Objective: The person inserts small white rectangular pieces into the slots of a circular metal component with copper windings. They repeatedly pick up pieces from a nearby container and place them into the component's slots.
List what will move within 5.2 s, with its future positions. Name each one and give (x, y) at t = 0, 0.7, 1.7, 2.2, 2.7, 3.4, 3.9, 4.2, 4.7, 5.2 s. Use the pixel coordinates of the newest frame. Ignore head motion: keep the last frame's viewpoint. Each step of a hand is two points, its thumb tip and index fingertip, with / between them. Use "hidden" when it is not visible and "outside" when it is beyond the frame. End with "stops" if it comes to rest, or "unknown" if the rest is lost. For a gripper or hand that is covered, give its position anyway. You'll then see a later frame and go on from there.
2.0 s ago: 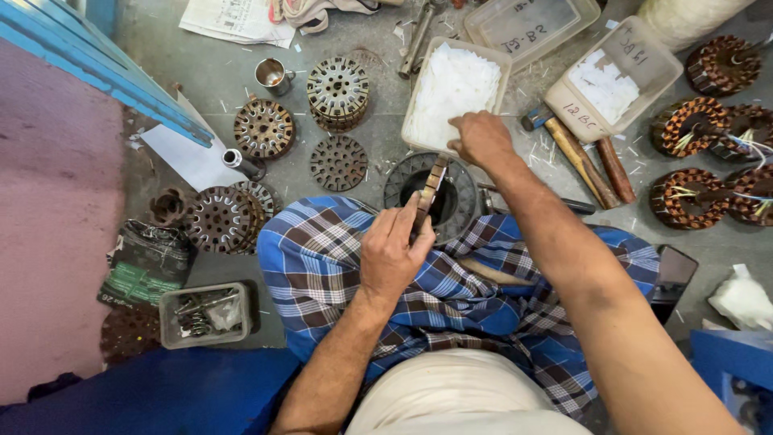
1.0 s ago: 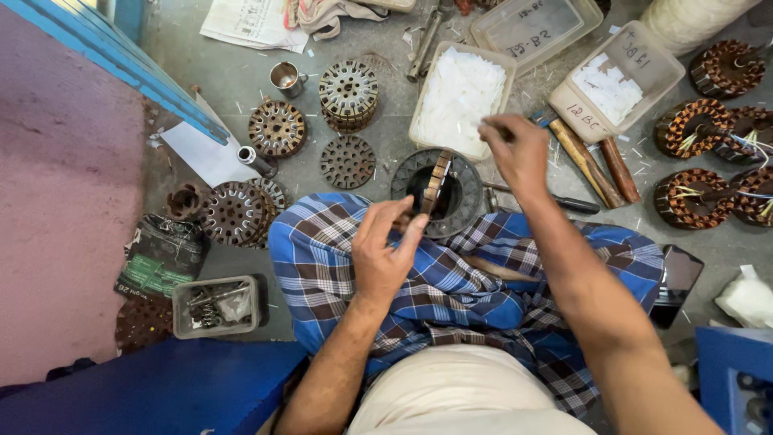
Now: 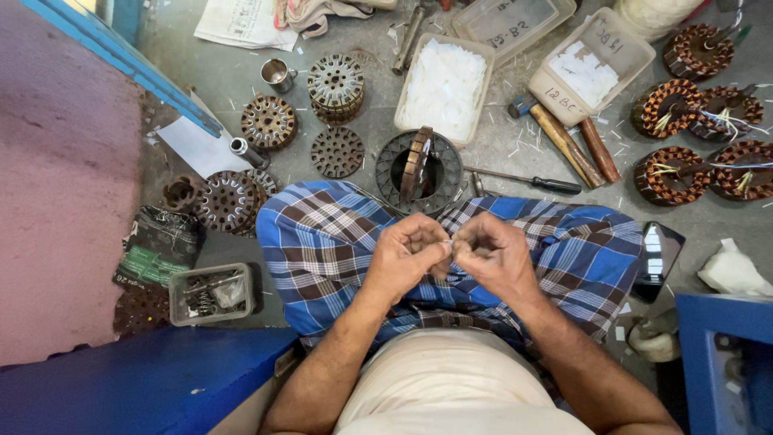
small white insulation piece: (449, 245) (425, 160) (429, 159) (431, 163) (429, 162) hidden hidden hidden hidden hidden
left hand: (448, 245)/(445, 241) (416, 186)/(408, 159) (417, 189)/(409, 159) (419, 189)/(411, 159) (417, 189)/(410, 161) (418, 189)/(410, 159) (417, 192)/(410, 162) (415, 189)/(402, 154) (419, 195)/(405, 163) (418, 184)/(405, 165)
right hand: (457, 244)/(460, 237) (433, 166)/(433, 158) (433, 164)/(433, 160) (441, 166)/(444, 153) (432, 167)/(432, 160) (430, 166)/(432, 161) (429, 174)/(429, 166) (425, 176)/(425, 163) (456, 147)/(454, 135) (448, 128)/(448, 115)

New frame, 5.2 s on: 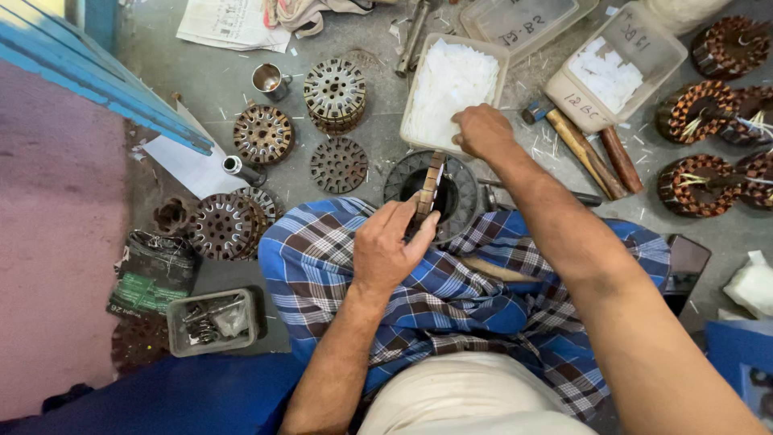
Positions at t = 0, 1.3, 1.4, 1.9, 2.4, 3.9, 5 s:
small white insulation piece: hidden (491, 266) (491, 267) (494, 288) (454, 209) (437, 188) hidden
left hand: (434, 218)/(420, 198) (485, 275)/(485, 263) (483, 276)/(483, 265) (486, 285)/(484, 279) (437, 225)/(422, 208) (432, 218)/(422, 189) (433, 223)/(420, 186)
right hand: (456, 137)/(455, 123) (502, 276)/(500, 239) (503, 276)/(500, 249) (497, 286)/(497, 278) (463, 218)/(464, 204) (448, 193)/(447, 186) (442, 193)/(443, 183)

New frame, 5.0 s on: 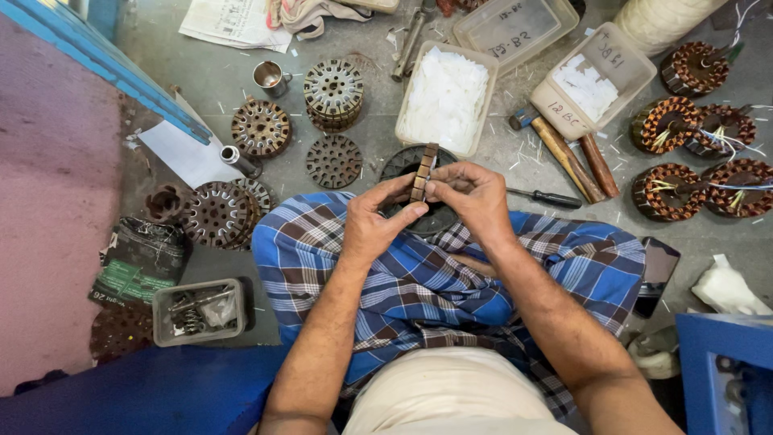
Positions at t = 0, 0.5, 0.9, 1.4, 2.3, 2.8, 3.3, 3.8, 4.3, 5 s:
small white insulation piece: hidden hidden hidden hidden hidden hidden hidden hidden (460, 252) (437, 205)
left hand: (424, 210)/(412, 176) (425, 212)/(416, 182) (422, 212)/(408, 179) (426, 209)/(411, 175) (429, 219)/(410, 183) (427, 205)/(418, 180) (430, 218)/(414, 186) (415, 214)/(405, 197) (459, 257)/(457, 253) (429, 226)/(408, 202)
right hand: (433, 185)/(434, 176) (432, 195)/(434, 185) (432, 201)/(433, 186) (434, 204)/(435, 184) (446, 195)/(443, 177) (455, 138)/(453, 125) (442, 137)/(445, 132) (472, 135)/(476, 125) (465, 256)/(468, 252) (448, 212)/(446, 202)

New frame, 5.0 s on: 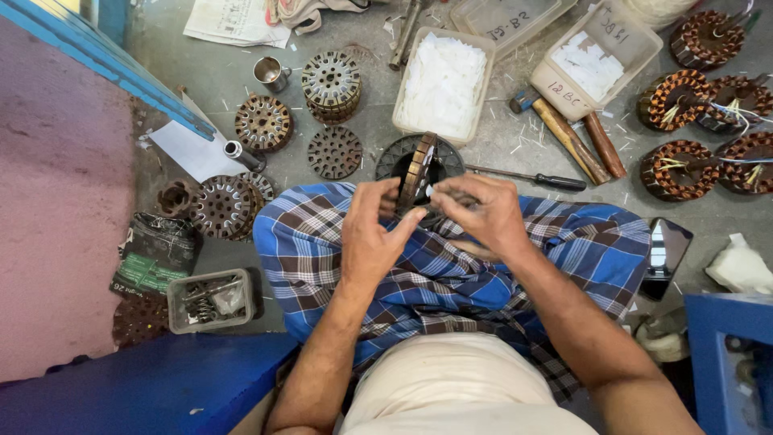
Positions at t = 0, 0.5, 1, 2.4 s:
left hand: (420, 211)/(399, 188) (411, 200)/(405, 177) stops
right hand: (442, 197)/(440, 188) (430, 185)/(429, 175) (430, 178)/(431, 173) (426, 191)/(427, 185)

